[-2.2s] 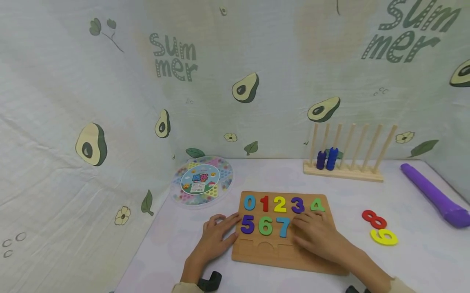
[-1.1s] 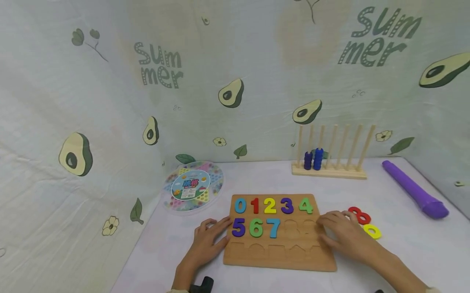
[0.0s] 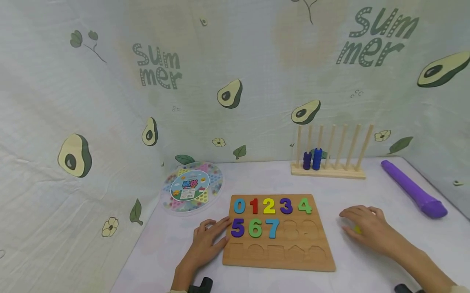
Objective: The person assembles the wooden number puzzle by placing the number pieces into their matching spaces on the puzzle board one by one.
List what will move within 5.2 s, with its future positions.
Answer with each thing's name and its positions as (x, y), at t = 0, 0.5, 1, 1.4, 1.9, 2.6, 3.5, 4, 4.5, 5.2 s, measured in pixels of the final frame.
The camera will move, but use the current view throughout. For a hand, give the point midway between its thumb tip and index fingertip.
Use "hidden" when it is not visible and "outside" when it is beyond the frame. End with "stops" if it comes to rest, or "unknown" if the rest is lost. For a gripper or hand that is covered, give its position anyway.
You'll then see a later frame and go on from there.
red number 8 piece: (357, 215) (357, 215) (357, 215) (356, 212) (354, 213) (352, 213) (342, 214) (337, 217) (332, 220) (325, 223)
right hand: (346, 225) (355, 222) (359, 222) (356, 218) (356, 218) (353, 219) (344, 220) (338, 223) (333, 226) (326, 229)

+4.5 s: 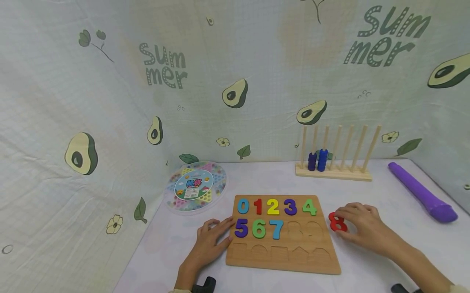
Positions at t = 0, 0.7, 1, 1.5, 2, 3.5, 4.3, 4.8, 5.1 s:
red number 8 piece: (338, 222) (330, 225) (328, 227) (323, 230) (319, 231) (306, 232) (299, 230) (295, 230) (295, 229)
right hand: (339, 228) (331, 231) (329, 233) (324, 235) (320, 236) (306, 238) (299, 237) (295, 235) (295, 235)

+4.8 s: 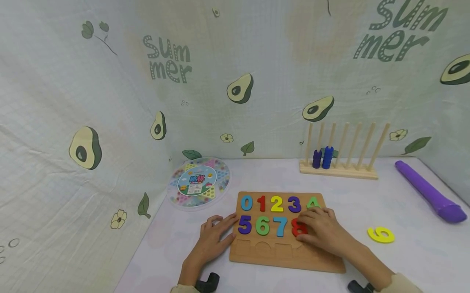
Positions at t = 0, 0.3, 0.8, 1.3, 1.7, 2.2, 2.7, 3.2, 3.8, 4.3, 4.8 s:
yellow number 9 piece: (381, 234) (381, 234) (381, 234) (381, 234) (381, 234) (381, 234) (381, 234) (384, 235) (375, 232) (374, 231) (365, 229)
right hand: (300, 234) (299, 233) (314, 233) (333, 237) (344, 237) (360, 240) (372, 239) (382, 236) (371, 233) (373, 234) (364, 234)

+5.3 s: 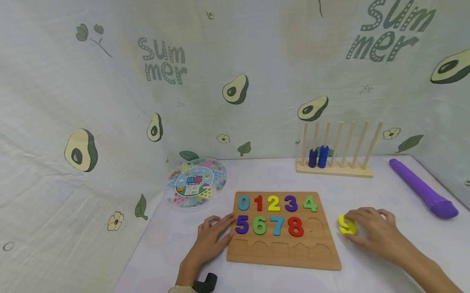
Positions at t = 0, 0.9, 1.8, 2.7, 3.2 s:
yellow number 9 piece: (347, 225) (333, 226) (323, 226) (317, 225) (315, 224)
right hand: (349, 231) (334, 234) (325, 233) (319, 233) (317, 231)

